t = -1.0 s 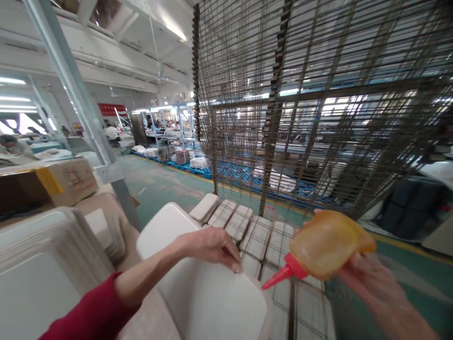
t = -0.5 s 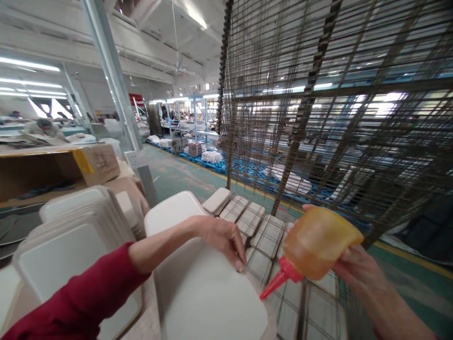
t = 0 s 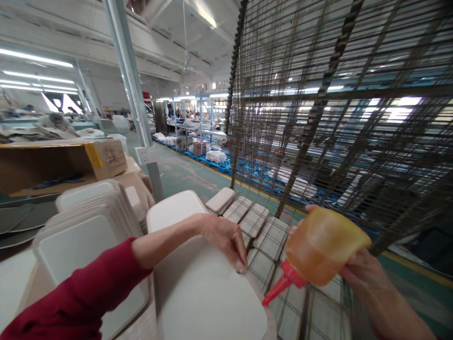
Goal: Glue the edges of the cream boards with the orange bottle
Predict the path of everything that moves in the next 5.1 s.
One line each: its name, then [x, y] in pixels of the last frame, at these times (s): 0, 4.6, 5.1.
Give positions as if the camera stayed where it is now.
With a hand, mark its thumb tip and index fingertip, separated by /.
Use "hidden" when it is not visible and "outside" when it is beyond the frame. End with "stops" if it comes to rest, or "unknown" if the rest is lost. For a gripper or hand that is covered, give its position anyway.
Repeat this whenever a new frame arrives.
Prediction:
orange glue bottle with red nozzle: [322, 248] [316, 252] [305, 248]
cream board with rounded corners: [209, 296] [200, 268] [199, 272]
left hand: [247, 285]/[248, 281] [210, 216]/[210, 225] [205, 218]/[204, 228]
right hand: [345, 254]/[315, 216] [319, 257]/[325, 244] unknown

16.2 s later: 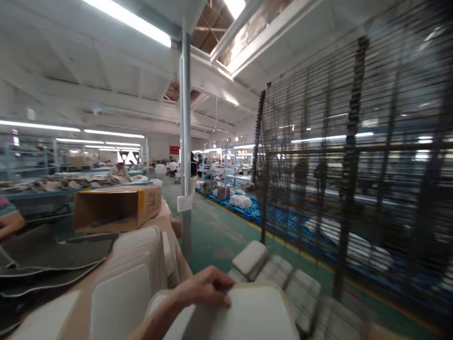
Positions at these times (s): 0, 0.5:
cream board with rounded corners: [237, 319] outside
left hand: [235, 313]/[222, 306] [255, 333]/[260, 332]

